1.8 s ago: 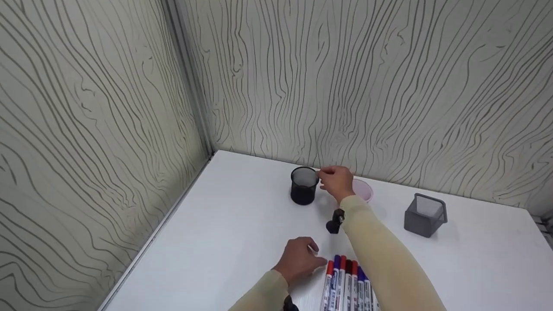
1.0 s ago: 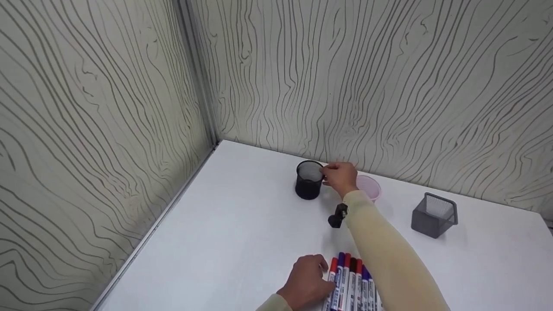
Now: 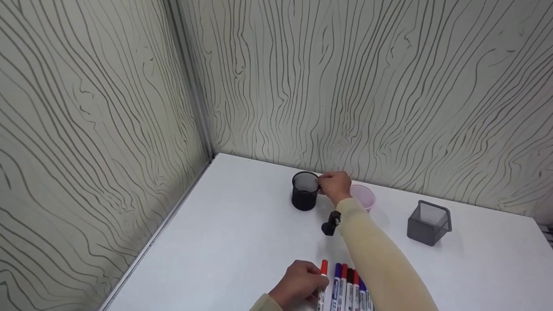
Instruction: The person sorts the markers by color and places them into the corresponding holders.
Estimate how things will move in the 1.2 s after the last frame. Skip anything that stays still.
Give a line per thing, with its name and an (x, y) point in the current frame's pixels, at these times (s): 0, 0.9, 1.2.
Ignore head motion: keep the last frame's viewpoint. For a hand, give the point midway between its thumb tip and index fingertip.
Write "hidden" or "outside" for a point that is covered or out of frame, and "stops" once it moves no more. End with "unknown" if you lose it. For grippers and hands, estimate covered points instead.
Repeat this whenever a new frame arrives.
red-capped white marker: (322, 287) (299, 208) (297, 178)
left hand: (330, 287) (305, 208) (301, 181)

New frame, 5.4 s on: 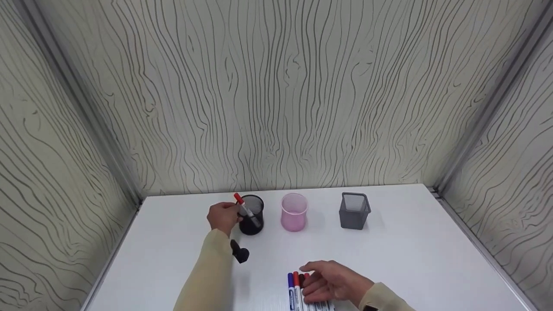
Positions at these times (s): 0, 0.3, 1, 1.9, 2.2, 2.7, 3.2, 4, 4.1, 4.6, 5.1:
red-capped white marker: (297, 293) (297, 293) (295, 288) (295, 278) (291, 266) (274, 226) (267, 195) (257, 204) (256, 204) (255, 212) (256, 212)
right hand: (308, 284) (303, 292) (304, 297) (301, 279) (297, 263) (282, 223) (276, 195) (265, 204) (264, 203) (265, 204) (275, 200)

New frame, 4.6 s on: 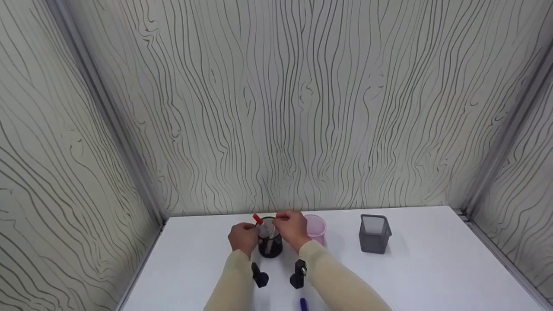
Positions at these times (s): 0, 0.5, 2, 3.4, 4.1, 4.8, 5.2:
red-capped white marker: hidden hidden outside (336, 306) (324, 283) (308, 260) (292, 232)
right hand: (282, 226) (291, 221) outside (342, 302) (330, 277) (315, 253) (305, 228)

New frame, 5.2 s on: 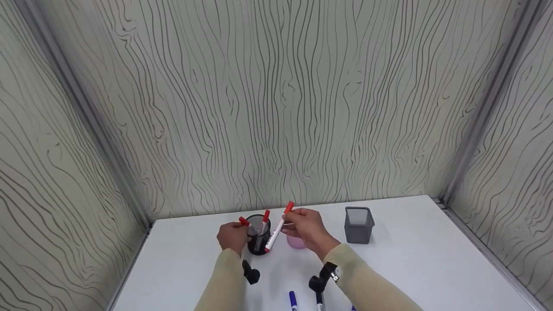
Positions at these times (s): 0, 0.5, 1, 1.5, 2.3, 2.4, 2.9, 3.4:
red-capped white marker: (279, 227) (274, 215) (266, 221) (263, 225) (264, 229) (263, 230) hidden hidden
left hand: (252, 234) (252, 233) (252, 233) (252, 233) (252, 233) (252, 233) (274, 217) (295, 228)
right hand: (291, 223) (287, 214) (276, 218) (271, 227) (276, 228) (278, 227) (307, 219) (336, 223)

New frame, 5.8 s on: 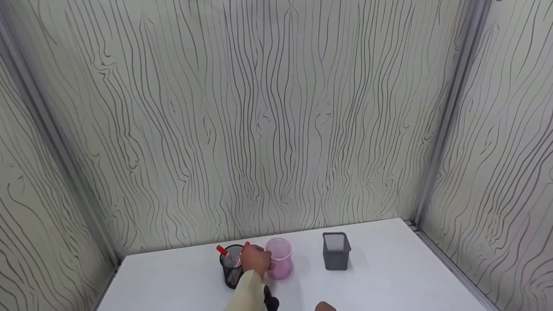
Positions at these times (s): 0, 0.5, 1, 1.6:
black-capped white marker: hidden hidden (303, 301) (290, 243)

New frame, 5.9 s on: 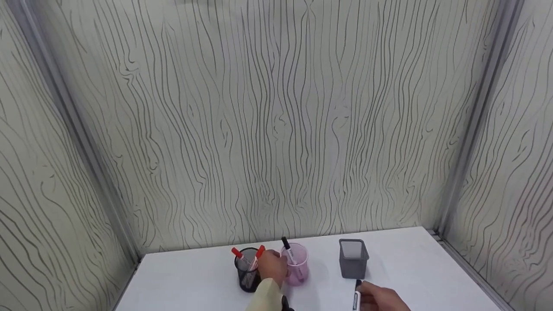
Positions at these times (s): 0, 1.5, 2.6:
black-capped white marker: hidden (303, 242) (301, 258)

